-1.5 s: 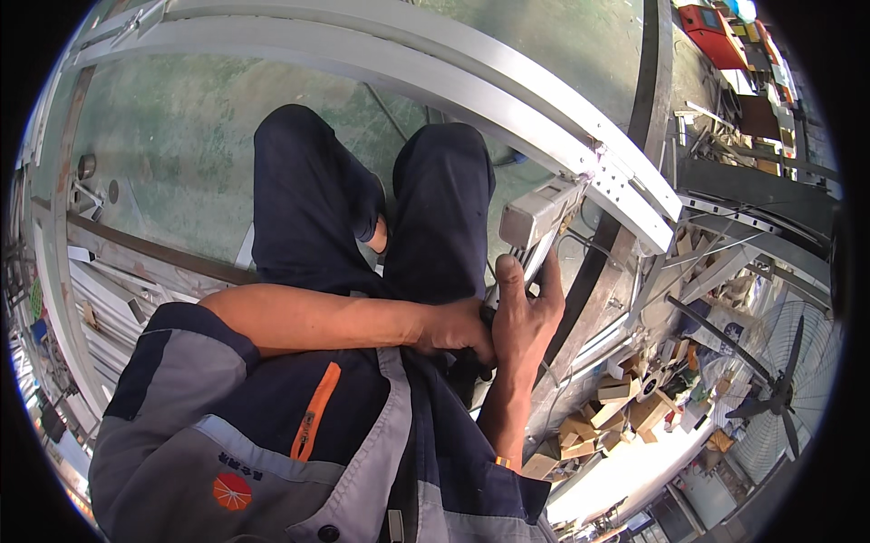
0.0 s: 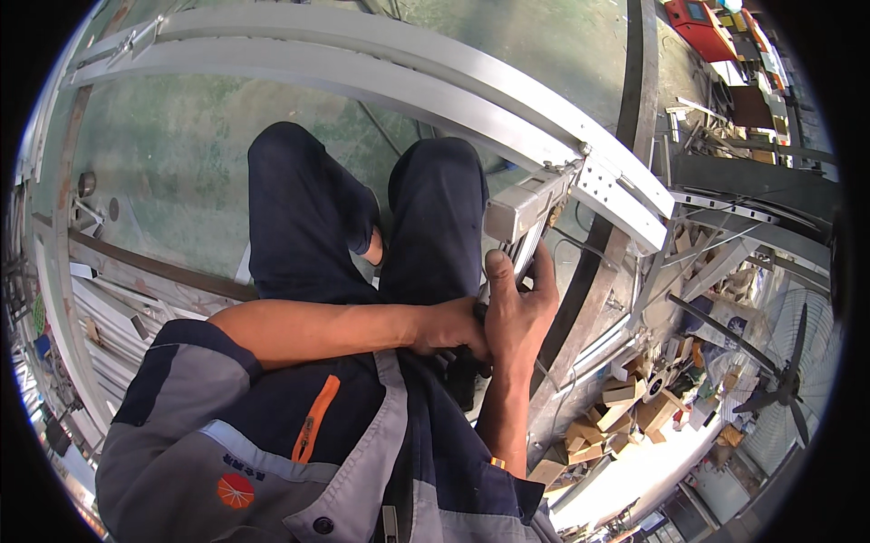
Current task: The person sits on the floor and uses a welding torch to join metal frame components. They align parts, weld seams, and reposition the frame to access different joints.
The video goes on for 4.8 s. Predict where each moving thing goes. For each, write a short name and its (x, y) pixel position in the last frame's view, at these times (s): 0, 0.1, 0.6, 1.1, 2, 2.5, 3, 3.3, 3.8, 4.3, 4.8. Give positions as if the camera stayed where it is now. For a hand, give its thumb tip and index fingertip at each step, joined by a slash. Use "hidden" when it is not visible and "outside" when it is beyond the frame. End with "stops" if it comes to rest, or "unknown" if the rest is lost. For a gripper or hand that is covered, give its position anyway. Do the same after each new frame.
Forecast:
silver handheld welding gun: (525, 231) (525, 230) (521, 227) (519, 231) (515, 247) (635, 317) (637, 289) (637, 278) (633, 275) (634, 278) (631, 286)
left hand: (478, 362)/(500, 346) (482, 361)/(501, 348) (476, 359)/(507, 334) (475, 366)/(507, 340) (470, 384)/(505, 353) (539, 421)/(535, 399) (459, 137)/(497, 72) stops
right hand: (492, 254)/(529, 242) (494, 251)/(530, 240) (495, 250)/(532, 234) (493, 259)/(530, 241) (488, 281)/(522, 258) (630, 350)/(602, 317) (644, 320)/(603, 295) (647, 307)/(604, 283) (642, 303)/(601, 283) (644, 305)/(601, 285) (639, 314)/(598, 293)

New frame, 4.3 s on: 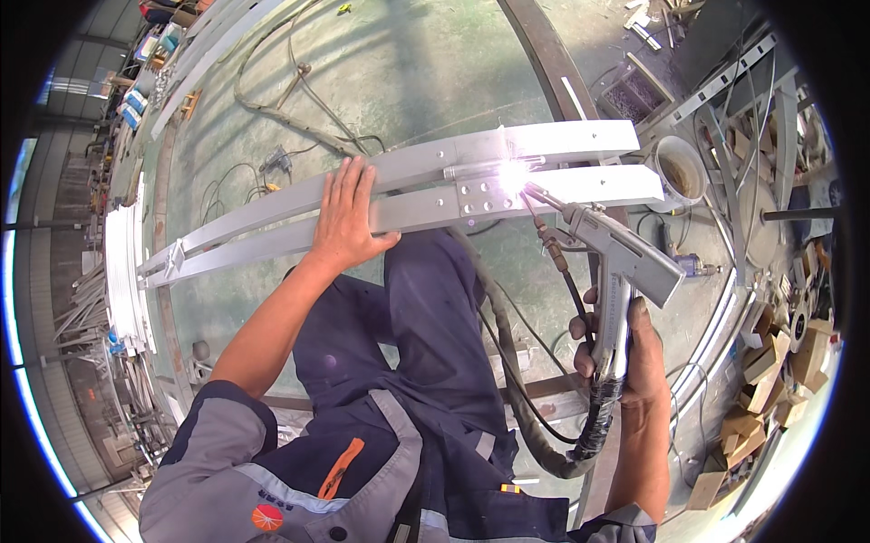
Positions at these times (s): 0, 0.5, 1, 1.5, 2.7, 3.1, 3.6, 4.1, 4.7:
silver handheld welding gun: (624, 262) (624, 275) (626, 288) (642, 300) (620, 260) (621, 270) (622, 288) (634, 308) (626, 259)
right hand: (646, 292)/(590, 293) (645, 308)/(591, 305) (644, 323)/(590, 319) (661, 342)/(599, 322) (641, 297)/(589, 293) (641, 306)/(589, 303) (638, 326)/(584, 322) (649, 354)/(590, 332) (648, 292)/(591, 288)

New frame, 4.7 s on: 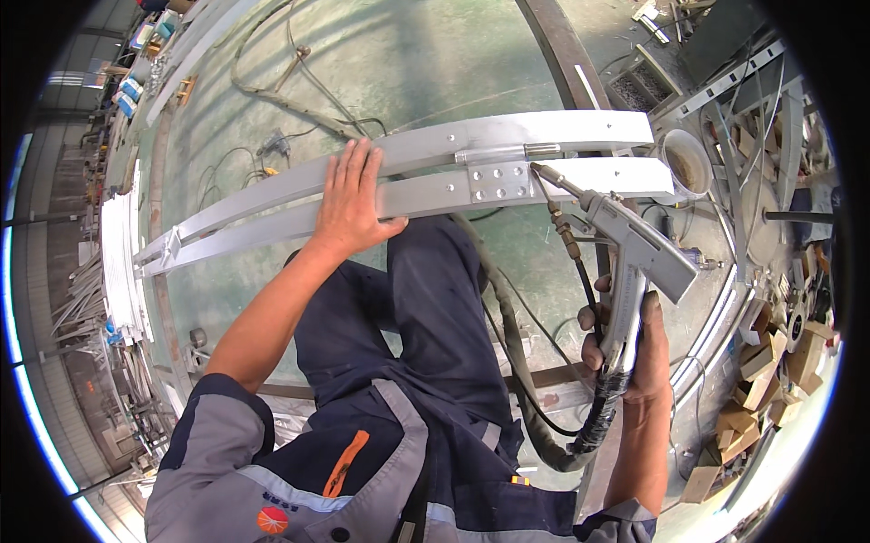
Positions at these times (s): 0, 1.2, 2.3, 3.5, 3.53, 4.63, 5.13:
silver handheld welding gun: (638, 252) (636, 259) (632, 291) (634, 255) (634, 256) (634, 283) (708, 294)
right hand: (660, 287)/(601, 280) (657, 295)/(600, 292) (650, 331)/(595, 318) (655, 289)/(600, 284) (655, 289)/(601, 284) (652, 322)/(598, 313) (709, 353)/(649, 301)

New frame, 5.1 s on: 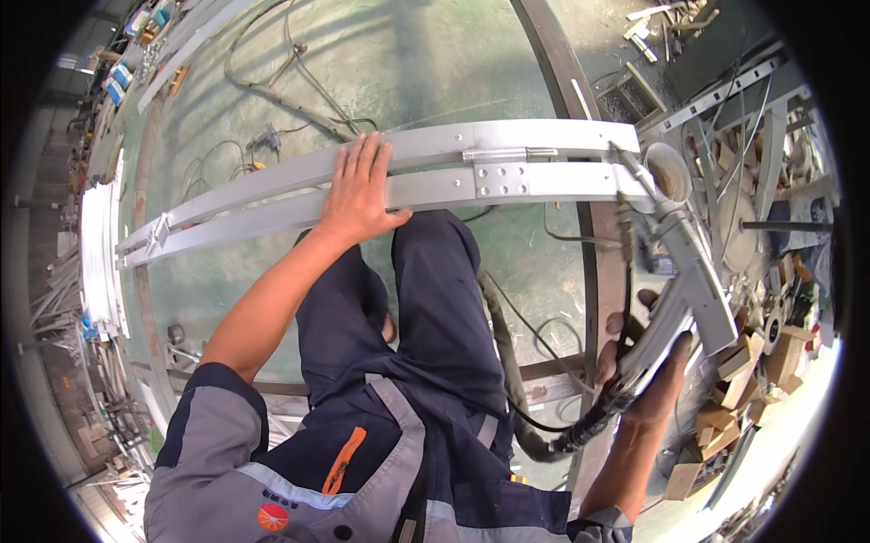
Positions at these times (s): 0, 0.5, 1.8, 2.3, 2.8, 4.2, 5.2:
silver handheld welding gun: (691, 282) (706, 176) (468, 315) (474, 309) (477, 309) (461, 317) (470, 311)
left hand: (400, 209)/(386, 143) (433, 252)/(455, 181) (392, 200)/(415, 157) unknown
right hand: (695, 332)/(637, 291) (691, 220)/(659, 201) (451, 345)/(430, 292) (459, 336)/(439, 280) (460, 337)/(439, 280) (440, 343)/(425, 286) (452, 337)/(434, 281)

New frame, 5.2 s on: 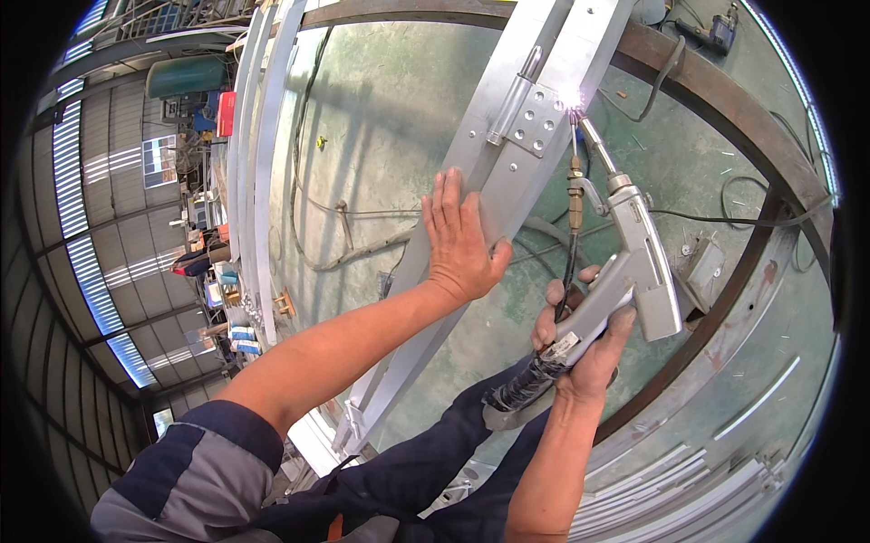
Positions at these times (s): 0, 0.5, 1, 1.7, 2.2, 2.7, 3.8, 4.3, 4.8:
silver handheld welding gun: (638, 266) (636, 268) (630, 277) (618, 290) (610, 300) (602, 315) (638, 263) (634, 265) (626, 276)
right hand: (641, 310)/(583, 272) (637, 316)/(579, 275) (631, 325)/(573, 285) (619, 339)/(563, 300) (608, 347)/(555, 311) (602, 360)/(551, 321) (645, 305)/(585, 269) (636, 310)/(576, 274) (628, 321)/(569, 287)

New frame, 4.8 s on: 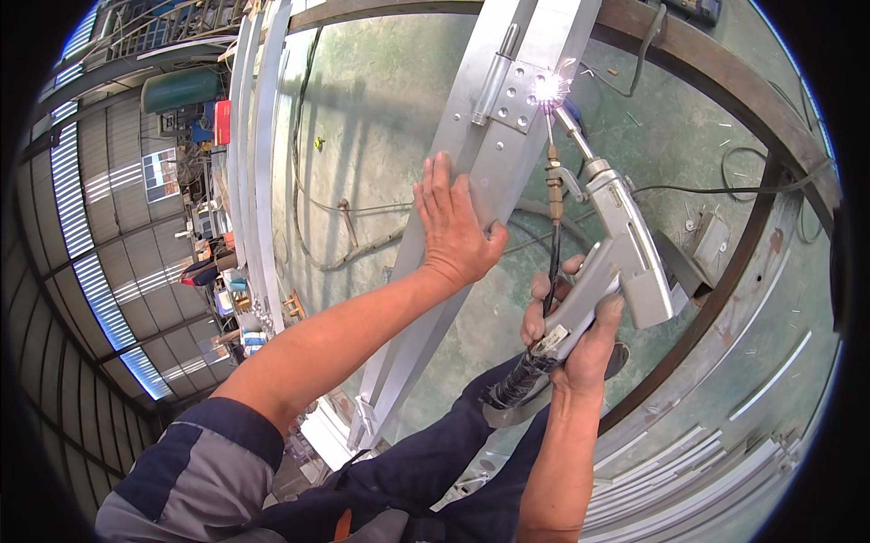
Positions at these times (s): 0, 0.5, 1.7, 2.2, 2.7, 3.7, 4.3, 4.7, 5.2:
silver handheld welding gun: (624, 250) (614, 263) (595, 306) (711, 391) hidden (775, 58) hidden (750, 203) (586, 348)
left hand: (491, 224)/(461, 174) (490, 223)/(460, 174) (494, 222)/(465, 173) (508, 227)/(477, 182) (535, 239)/(507, 191) (522, 277)/(494, 225) (553, 254)/(524, 201) (565, 214)/(543, 181) (411, 402)/(401, 394)
right hand: (628, 297)/(567, 265) (619, 312)/(560, 276) (595, 353)/(549, 309) (636, 441)/(660, 356) (761, 425)/(775, 385) (764, 65)/(768, 79) unknown

